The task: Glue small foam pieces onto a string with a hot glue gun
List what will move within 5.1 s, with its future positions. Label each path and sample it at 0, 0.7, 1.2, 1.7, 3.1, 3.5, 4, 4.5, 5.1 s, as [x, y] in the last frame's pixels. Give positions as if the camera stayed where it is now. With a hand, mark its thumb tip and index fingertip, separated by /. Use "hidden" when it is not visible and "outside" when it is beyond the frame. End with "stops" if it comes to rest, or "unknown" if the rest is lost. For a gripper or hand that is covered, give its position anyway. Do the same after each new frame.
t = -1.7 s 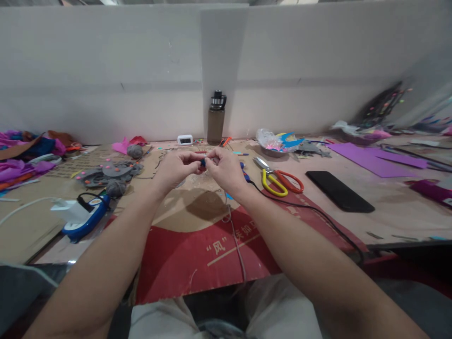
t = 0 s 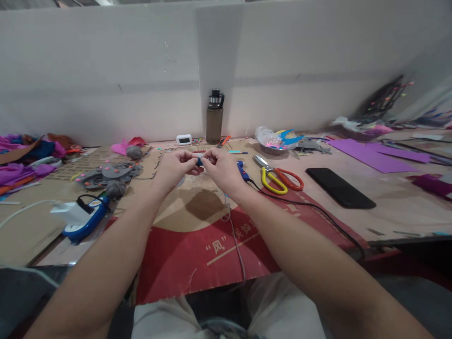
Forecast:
small blue foam piece on gray string: [199, 162] [179, 148] [175, 147] [176, 149] [181, 152] stops
blue hot glue gun: [240, 168] [240, 168] [227, 167] [227, 143] [203, 150] stops
left hand: [201, 159]/[201, 160] [176, 146]/[176, 146] [172, 146]/[170, 146] [174, 148]/[173, 151] [181, 151]/[177, 154] stops
right hand: [203, 159]/[203, 161] [197, 164]/[196, 170] [227, 164]/[233, 167] [226, 160]/[224, 156] [205, 165]/[203, 157] [205, 165]/[204, 158] [204, 165]/[200, 154] [205, 164]/[201, 152] [205, 165]/[199, 150]

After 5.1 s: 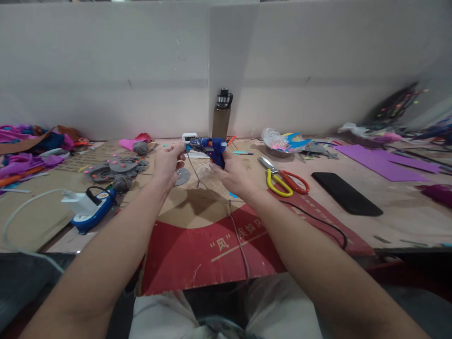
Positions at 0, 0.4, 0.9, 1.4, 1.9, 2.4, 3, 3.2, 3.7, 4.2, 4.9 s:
small blue foam piece on gray string: [187, 148] [187, 146] [183, 145] [194, 148] [206, 154] [208, 154] [208, 156] stops
blue hot glue gun: [213, 146] [214, 146] [216, 145] [229, 168] [245, 165] hidden hidden hidden hidden hidden hidden
left hand: [188, 147]/[184, 150] [187, 147]/[183, 150] [182, 145]/[178, 147] [189, 147]/[191, 147] [204, 152]/[204, 153] [207, 151]/[207, 152] [207, 151]/[207, 155] [208, 151]/[208, 155] stops
right hand: [212, 163]/[207, 148] [212, 163]/[208, 149] [213, 162]/[212, 153] [234, 159]/[241, 157] [210, 155]/[213, 155] [213, 154]/[213, 160] [213, 154]/[215, 162] [215, 154]/[216, 162] [218, 153]/[220, 161] [215, 156]/[216, 164] [217, 153]/[215, 158]

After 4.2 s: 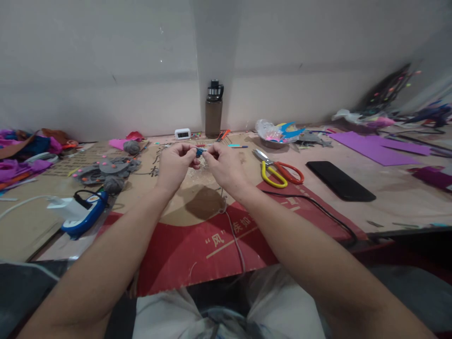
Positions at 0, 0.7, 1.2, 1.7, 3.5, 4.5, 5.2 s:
small blue foam piece on gray string: [199, 153] [201, 153] [201, 158] [203, 160] [168, 139] [177, 144] [180, 145]
blue hot glue gun: hidden hidden hidden hidden [225, 162] [203, 139] [203, 141]
left hand: [198, 149]/[199, 152] [200, 150]/[201, 150] [205, 154]/[205, 154] [205, 158]/[207, 157] [166, 136]/[166, 137] [178, 145]/[174, 145] [181, 145]/[177, 145]
right hand: [205, 151]/[207, 159] [208, 148]/[206, 153] [206, 153]/[206, 157] [207, 156]/[207, 159] [228, 166]/[231, 167] [203, 157]/[200, 149] [203, 158]/[199, 144]

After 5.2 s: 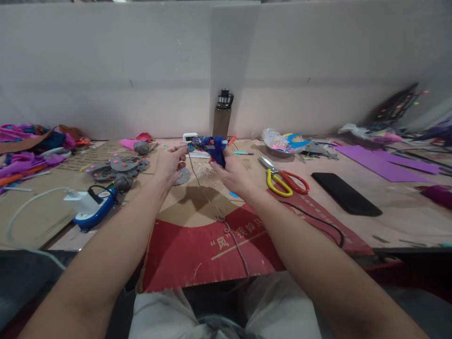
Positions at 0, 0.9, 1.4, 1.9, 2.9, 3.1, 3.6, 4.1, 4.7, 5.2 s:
small blue foam piece on gray string: [191, 148] [189, 147] [190, 147] [189, 146] [203, 156] [208, 157] [211, 158] [210, 158] [209, 159] [213, 162]
blue hot glue gun: [214, 145] [215, 144] [214, 145] [213, 146] [243, 166] [243, 166] hidden hidden hidden hidden
left hand: [192, 148]/[187, 148] [190, 148]/[184, 149] [192, 148]/[185, 149] [191, 147]/[184, 149] [203, 156]/[205, 154] [210, 157]/[210, 154] [213, 157]/[214, 156] [211, 155]/[212, 157] [211, 156]/[210, 158] [214, 162]/[216, 161]
right hand: [213, 161]/[210, 148] [213, 161]/[209, 148] [214, 163]/[209, 145] [212, 163]/[208, 147] [205, 156]/[213, 155] [212, 156]/[214, 157] [214, 152]/[214, 157] [214, 153]/[214, 162] [212, 155]/[213, 164] [217, 158]/[218, 166]

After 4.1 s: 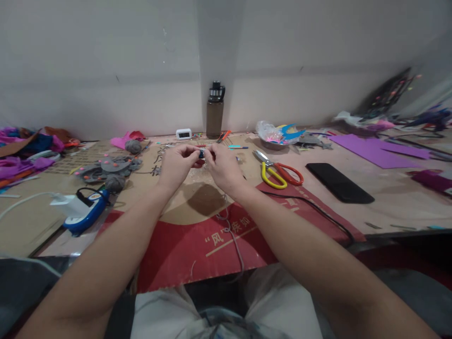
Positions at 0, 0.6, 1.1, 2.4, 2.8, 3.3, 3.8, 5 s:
small blue foam piece on gray string: [201, 154] [201, 156] [204, 158] [200, 154] [200, 155] [204, 156] [198, 154] [185, 149]
left hand: [202, 152]/[204, 153] [202, 152]/[202, 155] [206, 158]/[208, 158] [201, 151]/[199, 153] [201, 151]/[199, 153] [203, 157]/[207, 153] [198, 151]/[199, 153] [184, 145]/[185, 148]
right hand: [205, 149]/[206, 158] [203, 151]/[205, 160] [209, 154]/[211, 162] [204, 154]/[207, 160] [205, 153]/[209, 156] [208, 154]/[211, 159] [204, 156]/[205, 155] [225, 165]/[226, 165]

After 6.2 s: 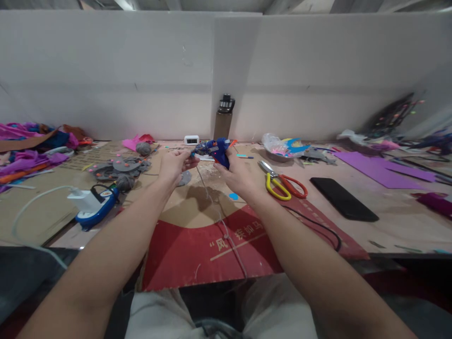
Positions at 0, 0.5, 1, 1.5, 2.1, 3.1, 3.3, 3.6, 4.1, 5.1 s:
small blue foam piece on gray string: [192, 154] [192, 154] [192, 154] [192, 153] [192, 152] [192, 153] [190, 151] [193, 151] [208, 155] [211, 159]
blue hot glue gun: [218, 149] [217, 148] [218, 148] [218, 147] [218, 147] [218, 147] [222, 147] [225, 165] [223, 167] [217, 171]
left hand: [193, 151]/[191, 154] [191, 151]/[191, 153] [191, 150]/[191, 153] [191, 150]/[190, 151] [191, 150]/[190, 152] [191, 150]/[191, 152] [190, 149]/[189, 151] [192, 149]/[192, 149] [205, 153]/[206, 154] [211, 157]/[211, 158]
right hand: [217, 163]/[216, 149] [218, 163]/[218, 147] [219, 163]/[217, 146] [219, 163]/[217, 147] [219, 162]/[220, 144] [219, 163]/[219, 146] [221, 161]/[222, 150] [229, 172]/[231, 170] [207, 162]/[214, 157] [217, 155]/[217, 161]

